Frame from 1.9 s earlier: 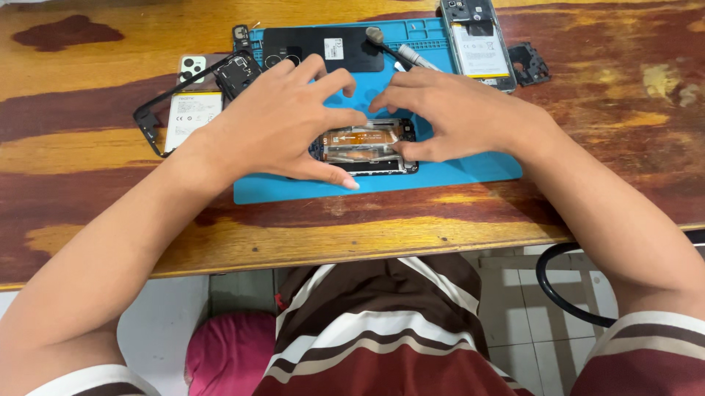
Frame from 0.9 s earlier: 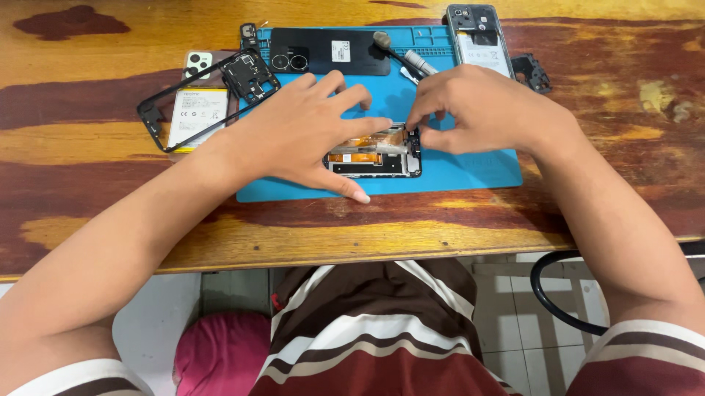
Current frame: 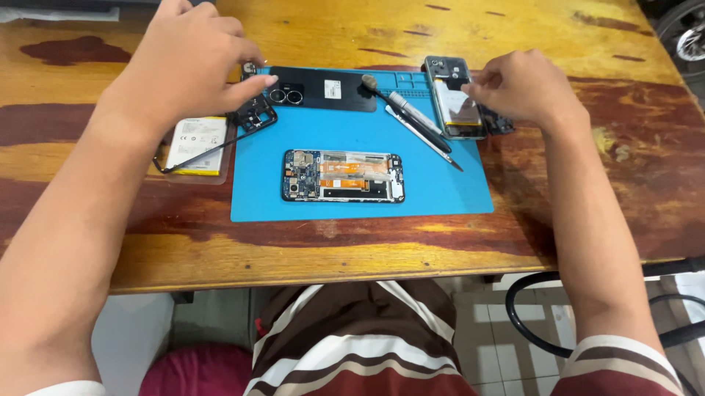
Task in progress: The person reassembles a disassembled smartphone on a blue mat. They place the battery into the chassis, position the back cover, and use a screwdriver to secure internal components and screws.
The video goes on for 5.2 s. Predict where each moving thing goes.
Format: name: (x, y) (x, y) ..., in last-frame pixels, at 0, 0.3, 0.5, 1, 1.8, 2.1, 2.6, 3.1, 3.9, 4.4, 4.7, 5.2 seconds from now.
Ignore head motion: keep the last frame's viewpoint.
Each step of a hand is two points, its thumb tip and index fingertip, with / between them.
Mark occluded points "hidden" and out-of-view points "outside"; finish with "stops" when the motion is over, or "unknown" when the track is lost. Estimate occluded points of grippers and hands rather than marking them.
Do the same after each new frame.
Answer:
white phone battery with yellow edges: (197, 145) (197, 145) (197, 145) (197, 145) (197, 145) (204, 147) (308, 107) (366, 134) (364, 157) (366, 160) (364, 171) (362, 176)
black plastic phone midframe: (216, 134) (216, 134) (203, 120) (204, 122) (160, 131) (150, 104) stops
left hand: (269, 81)/(248, 66) (242, 89)/(222, 62) (243, 125)/(210, 67) (228, 138)/(195, 115) (215, 157)/(206, 102) (223, 178)/(195, 134) (311, 105)/(298, 83) (356, 118)/(342, 117) (350, 134)/(345, 131) (351, 135)/(345, 132) (352, 149)/(349, 141) (326, 216)/(338, 154)
right hand: (470, 90)/(484, 83) (460, 96)/(475, 85) (458, 98)/(471, 86) (455, 106)/(468, 92) (454, 104)/(466, 88) (453, 103)/(463, 89) (427, 74)/(436, 48) (384, 129)/(383, 107) (387, 149)/(387, 142) (389, 153)/(387, 145) (386, 167)/(386, 158) (385, 179)/(384, 161)

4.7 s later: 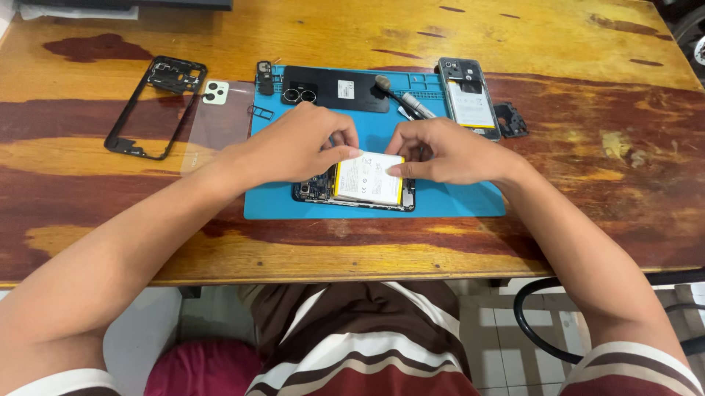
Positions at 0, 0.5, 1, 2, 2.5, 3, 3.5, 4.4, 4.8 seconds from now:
white phone battery with yellow edges: (369, 178) (367, 184) (373, 172) (373, 164) (374, 163) (377, 165) (379, 161) (374, 170) (374, 170)
open smartphone chassis with circuit board: (354, 188) (354, 188) (362, 174) (364, 165) (365, 164) (369, 166) (371, 163) (355, 173) (357, 173)
left hand: (358, 156)/(354, 147) (330, 223)/(344, 160) (349, 203)/(349, 155) (336, 200)/(323, 143) (336, 201)/(328, 143) (336, 191)/(331, 149) (335, 221)/(323, 153) (329, 192)/(326, 153) (328, 196)/(326, 149)
right hand: (391, 174)/(391, 165) (390, 187)/(389, 168) (398, 205)/(380, 156) (403, 195)/(384, 150) (402, 195)/(382, 150) (403, 194)/(382, 151) (398, 190)/(384, 146) (357, 199)/(349, 153) (355, 199)/(347, 153)

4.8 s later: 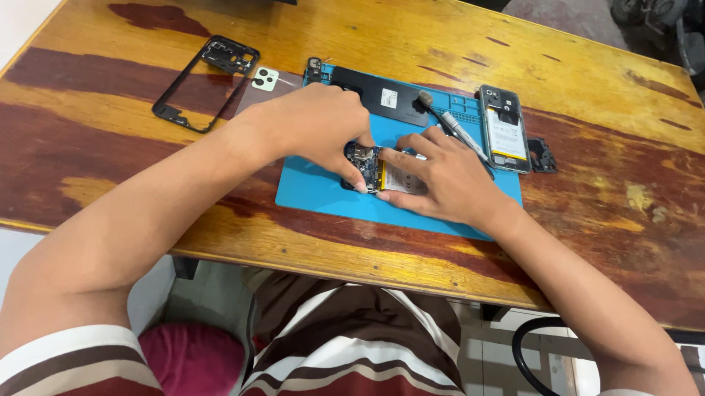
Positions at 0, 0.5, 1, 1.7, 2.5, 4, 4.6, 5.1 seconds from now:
black plastic phone midframe: (207, 85) (207, 85) (207, 85) (207, 85) (204, 81) (431, 104) (423, 116) (422, 130)
open smartphone chassis with circuit board: (393, 175) (393, 176) (400, 173) (397, 174) (399, 173) (409, 173) stops
left hand: (357, 194)/(361, 147) (358, 199)/(367, 153) (374, 224)/(356, 155) (363, 157)/(356, 124) (247, 68)/(200, 47) (359, 116)/(391, 20) (360, 143)/(383, 61) (363, 157)/(375, 90)
right hand: (383, 201)/(382, 155) (387, 202)/(383, 158) (395, 201)/(398, 149) (394, 206)/(393, 153) (395, 205)/(393, 150) (434, 175)/(451, 99) (439, 161)/(463, 95) (448, 178)/(457, 108)

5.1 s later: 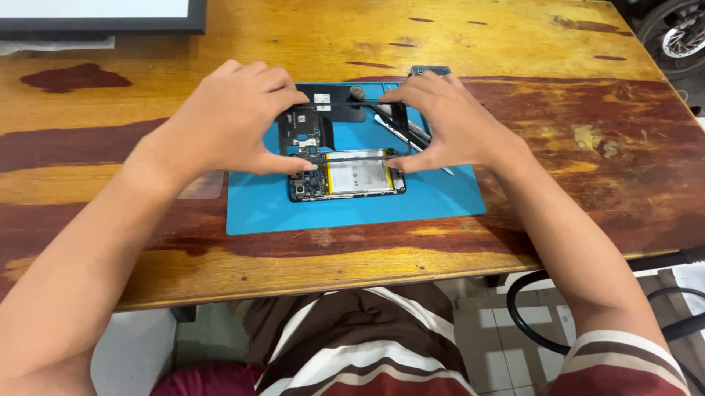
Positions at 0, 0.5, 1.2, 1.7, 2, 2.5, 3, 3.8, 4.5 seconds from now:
black plastic phone midframe: (344, 132) (344, 152) (345, 168) stops
left hand: (303, 169)/(298, 101) (310, 187)/(305, 124) (311, 212)/(306, 144) (310, 214)/(306, 145) (308, 215)/(311, 139) (301, 215)/(307, 145) (299, 215)/(304, 145) stops
right hand: (395, 169)/(388, 99) (400, 189)/(389, 124) (406, 205)/(388, 140) (405, 207)/(391, 142) (405, 212)/(387, 140) (408, 214)/(391, 146) (407, 208)/(388, 142) (406, 201)/(385, 140) (404, 200)/(379, 140)

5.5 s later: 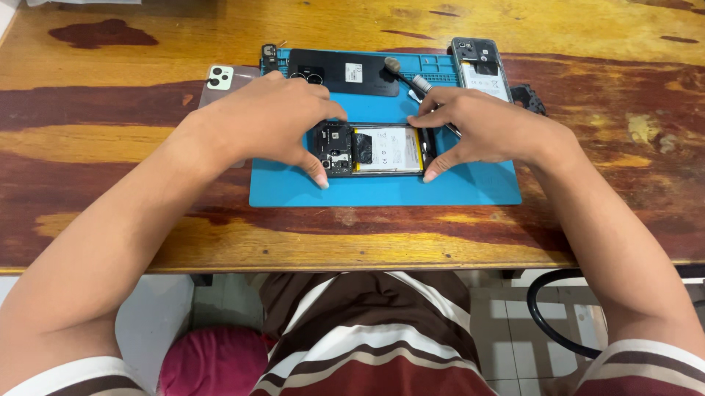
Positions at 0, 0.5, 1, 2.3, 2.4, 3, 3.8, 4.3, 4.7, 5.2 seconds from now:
left hand: (318, 188)/(339, 117) (321, 186)/(335, 119) (321, 190)/(342, 118) (347, 189)/(339, 133) (348, 189)/(331, 138) (348, 185)/(322, 144) (326, 183)/(331, 134) (328, 185)/(349, 121) (328, 188)/(344, 118) (347, 177)/(350, 126)
right hand: (430, 183)/(409, 120) (428, 183)/(407, 122) (429, 184)/(409, 120) (402, 185)/(416, 124) (401, 183)/(415, 124) (397, 185)/(411, 124) (435, 179)/(433, 126) (431, 178)/(430, 123) (427, 186)/(426, 128) (432, 186)/(422, 122)

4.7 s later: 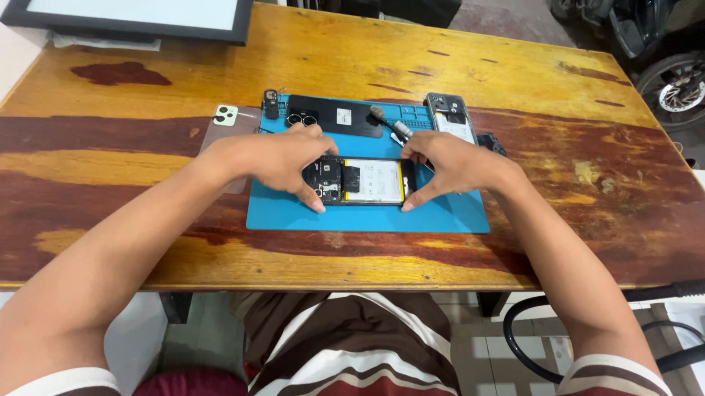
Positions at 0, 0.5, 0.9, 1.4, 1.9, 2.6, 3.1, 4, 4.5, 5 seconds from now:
white phone battery with yellow edges: (372, 180) (372, 180) (381, 178) (383, 141) (405, 147) (408, 118) (421, 114) (420, 116) (416, 112) (411, 121)
black plastic phone midframe: (361, 180) (366, 179) (368, 178) (373, 144) (392, 154) (393, 120) (404, 115) (403, 117) (403, 117) (398, 124)
open smartphone chassis with circuit board: (361, 181) (366, 180) (368, 178) (373, 144) (392, 154) (393, 120) (404, 115) (403, 117) (403, 117) (398, 124)
left hand: (318, 214)/(333, 151) (337, 204)/(340, 158) (356, 150)/(342, 156) (344, 119)/(339, 138) (362, 140)/(358, 152) (334, 90)/(359, 111) (350, 102)/(373, 114) (340, 99)/(368, 127) (337, 101)/(365, 126) (373, 147)/(367, 133)
right hand: (408, 214)/(407, 162) (413, 214)/(404, 157) (406, 155)/(408, 165) (427, 106)/(415, 127) (436, 96)/(425, 124) (462, 81)/(430, 98) (467, 78)/(435, 103) (470, 77)/(435, 100) (415, 124)/(411, 143) (401, 146)/(397, 155)

